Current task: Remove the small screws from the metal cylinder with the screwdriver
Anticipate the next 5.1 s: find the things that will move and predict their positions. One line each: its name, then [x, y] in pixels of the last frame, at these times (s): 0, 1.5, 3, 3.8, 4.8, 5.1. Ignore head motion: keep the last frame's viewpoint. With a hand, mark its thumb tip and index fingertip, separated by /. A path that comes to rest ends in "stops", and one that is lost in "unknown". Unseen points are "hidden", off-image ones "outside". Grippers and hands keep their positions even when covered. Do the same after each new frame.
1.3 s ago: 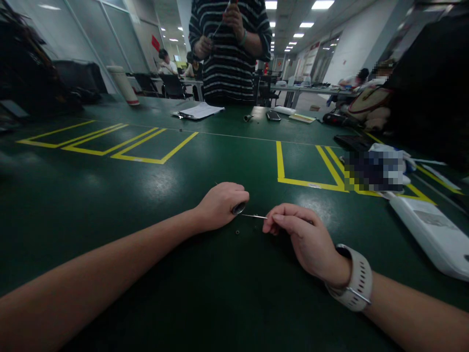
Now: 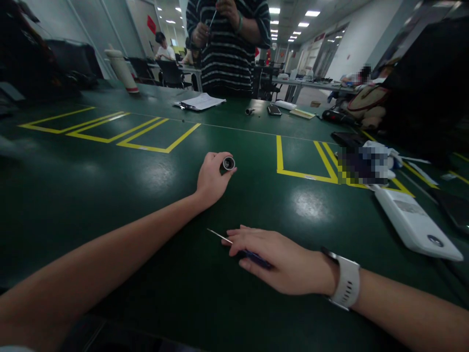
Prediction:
metal cylinder: [228, 164] [249, 196] [254, 209] [255, 210] [260, 219] [256, 214]
purple-handled screwdriver: [240, 250] [312, 240] [306, 231] [299, 272] [289, 283] [314, 240]
small ring-shaped metal screw: hidden [270, 243] [267, 234] [268, 222] hidden hidden
left hand: [233, 169]/[232, 158] [252, 203]/[256, 186] [261, 216]/[263, 197] [261, 218]/[263, 199] [266, 221]/[270, 209] [263, 216]/[266, 204]
right hand: [245, 267]/[230, 260] [303, 223]/[300, 249] [287, 219]/[287, 239] [286, 264]/[276, 266] [273, 265]/[269, 271] [299, 230]/[293, 255]

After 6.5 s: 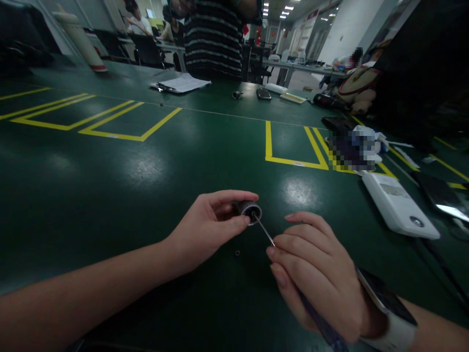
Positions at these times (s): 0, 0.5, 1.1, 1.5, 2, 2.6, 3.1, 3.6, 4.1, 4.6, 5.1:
metal cylinder: [250, 212] [247, 215] [245, 214] [243, 210] [247, 191] [240, 197] [243, 202] [243, 202] [243, 206] [245, 212] [244, 213]
purple-handled screwdriver: [289, 276] [283, 283] [280, 280] [308, 264] [286, 249] [281, 278] [293, 231] [274, 295] [282, 275] [278, 275] [273, 272]
small ring-shaped metal screw: [237, 253] [237, 253] [237, 253] [237, 253] [237, 253] [237, 253] [248, 228] [244, 238] [249, 212] hidden hidden
left hand: [255, 221]/[259, 199] [255, 220]/[260, 200] [254, 219]/[258, 200] [251, 216]/[251, 196] [247, 190]/[250, 182] [247, 201]/[245, 186] [248, 205]/[248, 189] [248, 206]/[248, 190] [248, 208]/[251, 192] [250, 216]/[255, 199] [249, 213]/[255, 199]
right hand: [275, 263]/[268, 270] [265, 263]/[263, 273] [262, 263]/[260, 273] [282, 245]/[271, 265] [263, 235]/[264, 268] [264, 266]/[260, 275] [275, 215]/[272, 239] [256, 273]/[255, 291] [268, 264]/[259, 269] [261, 260]/[256, 267] [257, 258]/[253, 266]

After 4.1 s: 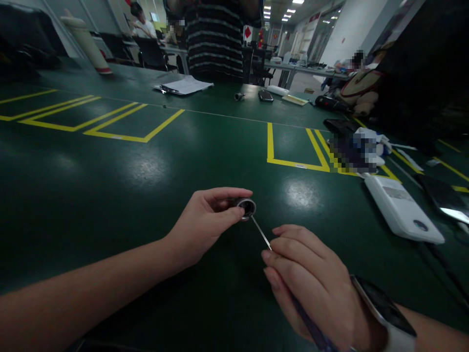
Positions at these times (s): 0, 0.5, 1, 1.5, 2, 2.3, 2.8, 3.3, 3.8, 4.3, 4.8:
metal cylinder: [245, 208] [247, 214] [246, 215] [227, 175] [220, 158] [218, 160] [221, 168] [225, 170] [223, 169] [225, 173] [226, 174]
purple-handled screwdriver: [284, 279] [280, 278] [275, 275] [283, 206] [255, 165] [253, 173] [251, 178] [251, 182] [256, 175] [255, 175] [255, 181]
left hand: [250, 211]/[253, 195] [252, 218]/[257, 202] [251, 215]/[257, 202] [232, 186]/[234, 168] [234, 163]/[224, 158] [234, 164]/[223, 164] [229, 167]/[227, 169] [231, 171]/[229, 173] [232, 170]/[229, 173] [234, 174]/[230, 177] [231, 176]/[231, 177]
right hand: [270, 268]/[261, 272] [263, 263]/[258, 270] [259, 260]/[255, 269] [261, 198]/[259, 216] [245, 163]/[247, 168] [242, 174]/[238, 175] [243, 178]/[234, 176] [245, 181]/[236, 180] [250, 174]/[240, 176] [254, 172]/[246, 176] [249, 179]/[239, 185]

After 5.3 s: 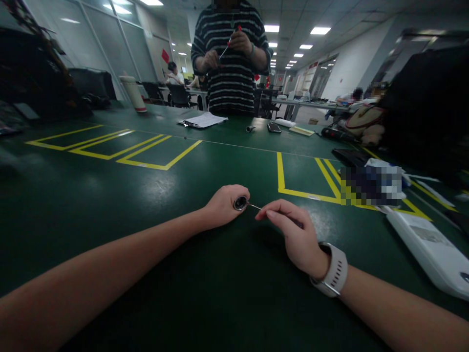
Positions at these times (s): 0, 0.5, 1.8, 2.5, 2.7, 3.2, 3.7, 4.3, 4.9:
right hand: [269, 211]/[258, 217] [273, 205]/[265, 211] [270, 208]/[261, 214] [272, 206]/[266, 210] [273, 206]/[267, 210] [273, 205]/[266, 211] [269, 209]/[260, 216] [270, 206]/[263, 211] [269, 205]/[263, 211]

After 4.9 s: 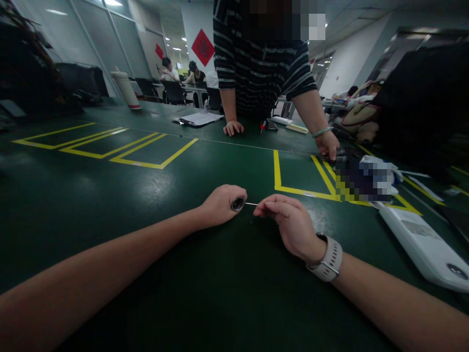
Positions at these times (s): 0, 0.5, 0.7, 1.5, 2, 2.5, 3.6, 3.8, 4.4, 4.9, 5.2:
purple-handled screwdriver: [269, 206] [269, 211] [268, 211] [269, 203] [270, 205] [272, 207] [271, 211] [272, 208] [273, 211] [274, 205] [278, 196]
right hand: [265, 203]/[259, 209] [263, 209]/[254, 217] [262, 209]/[254, 217] [268, 201]/[262, 205] [272, 201]/[267, 206] [276, 201]/[273, 207] [264, 209]/[257, 219] [267, 205]/[261, 215] [267, 208]/[260, 218] [276, 200]/[273, 206] [279, 193]/[277, 199]

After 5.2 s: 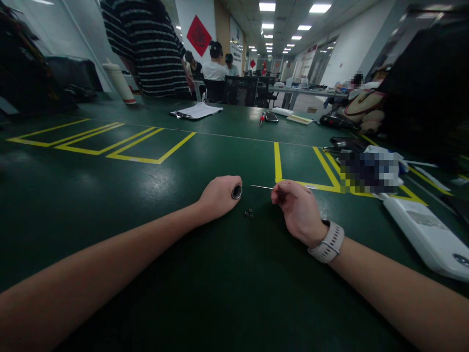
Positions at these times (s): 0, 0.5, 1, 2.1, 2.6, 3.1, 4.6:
metal cylinder: [237, 192] [226, 172] [219, 198] [251, 235] [257, 245] [261, 258] [254, 255]
purple-handled screwdriver: [278, 189] [245, 210] [254, 322] [326, 337] [321, 342] [313, 342] [311, 334]
small ring-shaped metal screw: [250, 210] hidden hidden [266, 286] [263, 253] hidden hidden
left hand: [239, 193]/[238, 195] [231, 174]/[229, 167] [244, 208]/[235, 191] [258, 249]/[258, 220] [265, 257]/[268, 233] [267, 264]/[276, 247] [259, 260]/[276, 248]
right hand: [279, 185]/[277, 192] [236, 220]/[230, 212] outside/[238, 337] [301, 313]/[300, 346] [302, 331]/[290, 331] [287, 325]/[282, 326] [293, 324]/[289, 339]

